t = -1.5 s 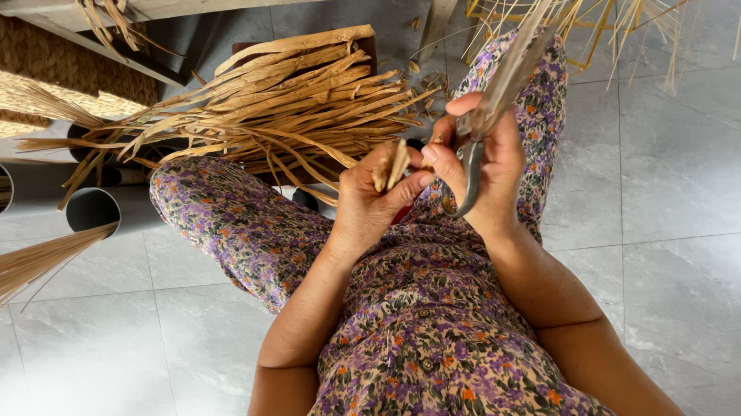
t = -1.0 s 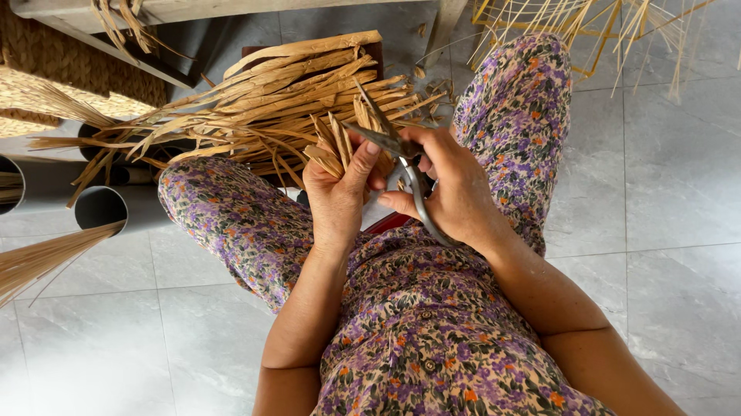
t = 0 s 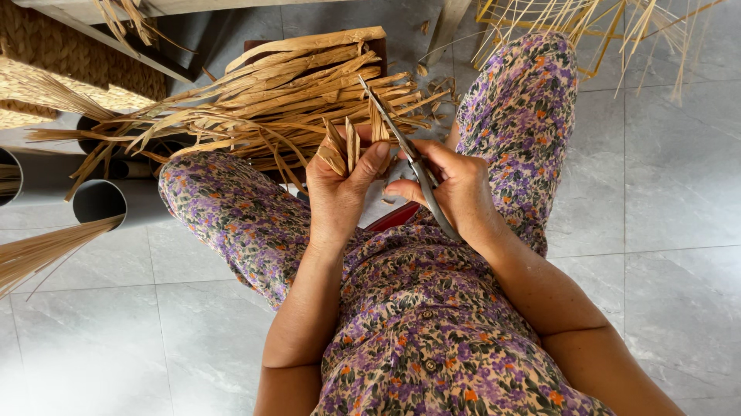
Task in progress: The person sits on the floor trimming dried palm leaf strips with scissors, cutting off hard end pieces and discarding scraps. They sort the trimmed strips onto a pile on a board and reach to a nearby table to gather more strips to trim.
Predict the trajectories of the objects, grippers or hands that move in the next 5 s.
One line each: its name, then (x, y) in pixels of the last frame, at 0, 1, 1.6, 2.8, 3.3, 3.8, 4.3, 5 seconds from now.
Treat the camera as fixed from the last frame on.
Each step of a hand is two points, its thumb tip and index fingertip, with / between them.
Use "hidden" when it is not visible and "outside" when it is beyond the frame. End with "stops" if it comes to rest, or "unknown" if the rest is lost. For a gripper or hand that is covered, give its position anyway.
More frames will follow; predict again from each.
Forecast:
large metal scissors: (413, 159) (545, 88) (536, 87) (411, 134) (417, 141) (552, 81) (541, 87) (476, 97)
bunch of dried palm leaf strips: (351, 146) (62, 102) (344, 106) (339, 132) (334, 135) (311, 101) (349, 105) (335, 129)
left hand: (379, 149)/(375, 136) (115, 88)/(59, 80) (370, 119)/(359, 107) (358, 136)/(353, 132) (349, 140)/(341, 139) (332, 98)/(310, 72) (353, 122)/(345, 110) (347, 137)/(337, 128)
right hand: (389, 188)/(404, 146) (533, 86)/(525, 78) (508, 98)/(518, 80) (394, 178)/(408, 116) (407, 175)/(410, 129) (549, 97)/(533, 63) (537, 102)/(523, 73) (454, 124)/(468, 76)

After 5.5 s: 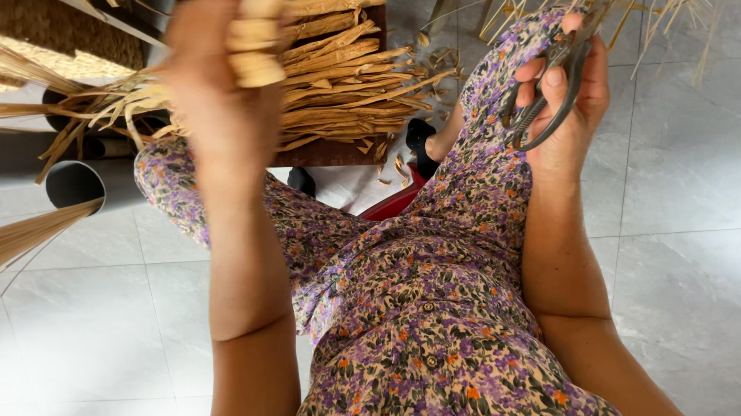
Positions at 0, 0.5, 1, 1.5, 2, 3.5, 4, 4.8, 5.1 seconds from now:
large metal scissors: (570, 52) (556, 57) (489, 69) (435, 108) (493, 78) (480, 68) (469, 70) (456, 81) (456, 85)
bunch of dried palm leaf strips: (257, 46) (387, 83) (365, 86) (347, 92) (302, 70) (362, 124) (372, 128) (366, 129) (362, 126)
left hand: (264, 45)/(254, 19) (399, 96)/(384, 86) (369, 97)/(361, 79) (352, 102)/(338, 94) (327, 78)/(305, 64) (373, 140)/(361, 120) (389, 144)/(381, 124) (387, 141)/(388, 126) (390, 136)/(390, 125)
right hand: (552, 69)/(568, 28) (532, 81)/(551, 39) (461, 101)/(485, 46) (421, 150)/(434, 87) (476, 102)/(481, 62) (433, 123)/(476, 44) (412, 123)/(452, 54) (415, 120)/(446, 65) (411, 129)/(446, 60)

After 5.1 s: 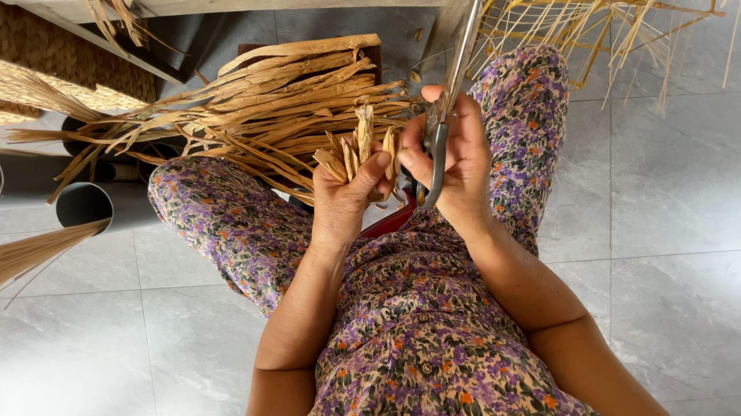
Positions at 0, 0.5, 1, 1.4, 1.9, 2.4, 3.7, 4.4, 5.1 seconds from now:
large metal scissors: (442, 113) (433, 130) (388, 157) (395, 160) (434, 131) (534, 94) (433, 128) (461, 116) (465, 113)
bunch of dried palm leaf strips: (359, 150) (349, 144) (336, 137) (336, 135) (329, 146) (83, 149) (341, 109) (335, 89) (353, 99)
left hand: (385, 160)/(384, 150) (373, 154)/(374, 145) (360, 145)/(359, 138) (359, 144)/(360, 138) (347, 144)/(352, 139) (72, 122)/(18, 128) (353, 116)/(345, 107) (349, 101)/(336, 91) (364, 111)/(354, 101)
right hand: (404, 152)/(433, 92) (399, 163)/(423, 103) (370, 206)/(390, 137) (376, 199)/(389, 143) (411, 158)/(423, 123) (528, 110)/(518, 87) (414, 168)/(426, 112) (441, 144)/(450, 110) (446, 133)/(453, 103)

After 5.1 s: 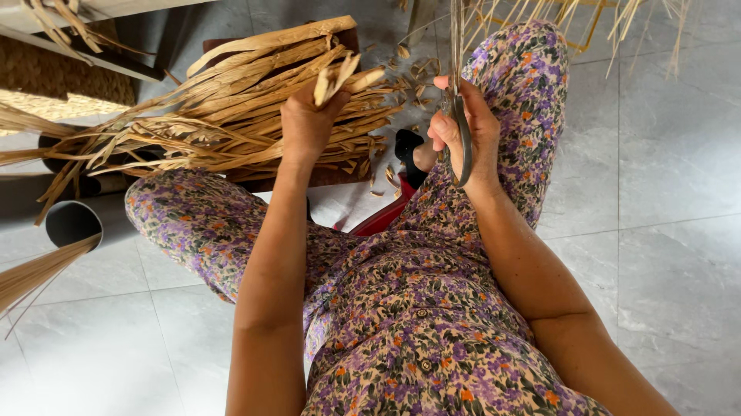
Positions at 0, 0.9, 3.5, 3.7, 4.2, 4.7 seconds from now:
large metal scissors: (455, 92) (406, 119) (379, 150) (385, 158) (421, 123) (432, 102)
bunch of dried palm leaf strips: (337, 81) (326, 99) outside outside hidden hidden
left hand: (349, 94)/(337, 83) (340, 114)/(329, 100) outside outside (286, 64)/(278, 58) (309, 80)/(301, 82)
right hand: (435, 116)/(442, 80) (392, 160)/(398, 106) (364, 171)/(372, 137) (372, 178)/(379, 144) (408, 146)/(410, 117) (414, 123)/(418, 95)

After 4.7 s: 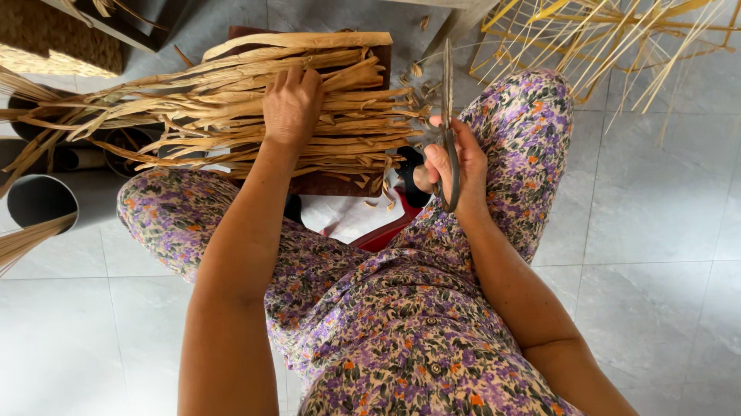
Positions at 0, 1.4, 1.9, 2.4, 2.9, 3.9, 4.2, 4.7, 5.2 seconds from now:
large metal scissors: (447, 127) (469, 147) (441, 158) (429, 167) (402, 174) (388, 177) (386, 179) (381, 182) (387, 178)
small bunch of dried palm leaf strips: (310, 83) (403, 196) (404, 184) (399, 193) (378, 189) (360, 176) (359, 175) (355, 171) (358, 163)
left hand: (320, 80)/(312, 81) (399, 201)/(406, 167) (399, 193)/(400, 181) (393, 191)/(393, 181) (368, 192)/(367, 187) (348, 167)/(350, 165) (346, 163)/(348, 165) (343, 160)/(344, 164) (357, 164)/(350, 166)
right hand: (427, 145)/(433, 118) (426, 184)/(456, 133) (410, 183)/(441, 134) (406, 186)/(437, 146) (382, 191)/(413, 151) (374, 221)/(395, 160) (368, 226)/(389, 162) (365, 224)/(385, 162) (372, 214)/(391, 159)

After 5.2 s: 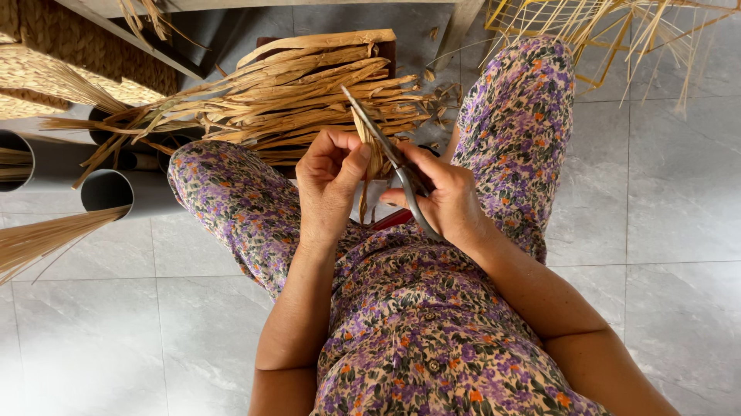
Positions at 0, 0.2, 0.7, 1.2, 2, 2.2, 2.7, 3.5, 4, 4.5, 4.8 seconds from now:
large metal scissors: (396, 163) (425, 138) (486, 108) (474, 111) (429, 135) (454, 119) (470, 117) (405, 156) (466, 119) (490, 109) (478, 114)
small bunch of dried palm leaf strips: (367, 148) (355, 143) (320, 90) (351, 109) (358, 116) (367, 135) (394, 162) (362, 149) (326, 126) (227, 49) (336, 77)
left hand: (366, 149)/(360, 152) (346, 141)/(351, 145) (343, 100)/(340, 97) (356, 121)/(349, 114) (362, 128)/(362, 121) (372, 150)/(376, 142) (408, 173)/(406, 160) (377, 142)/(379, 141) (341, 131)/(339, 121) (260, 51)/(249, 49) (346, 84)/(335, 79)
right hand: (384, 199)/(398, 144) (403, 165)/(418, 127) (467, 116)/(469, 91) (458, 122)/(461, 101) (407, 156)/(423, 113) (425, 144)/(445, 104) (433, 150)/(448, 106) (387, 199)/(401, 137) (445, 137)/(447, 112) (471, 120)/(475, 97) (458, 128)/(464, 105)

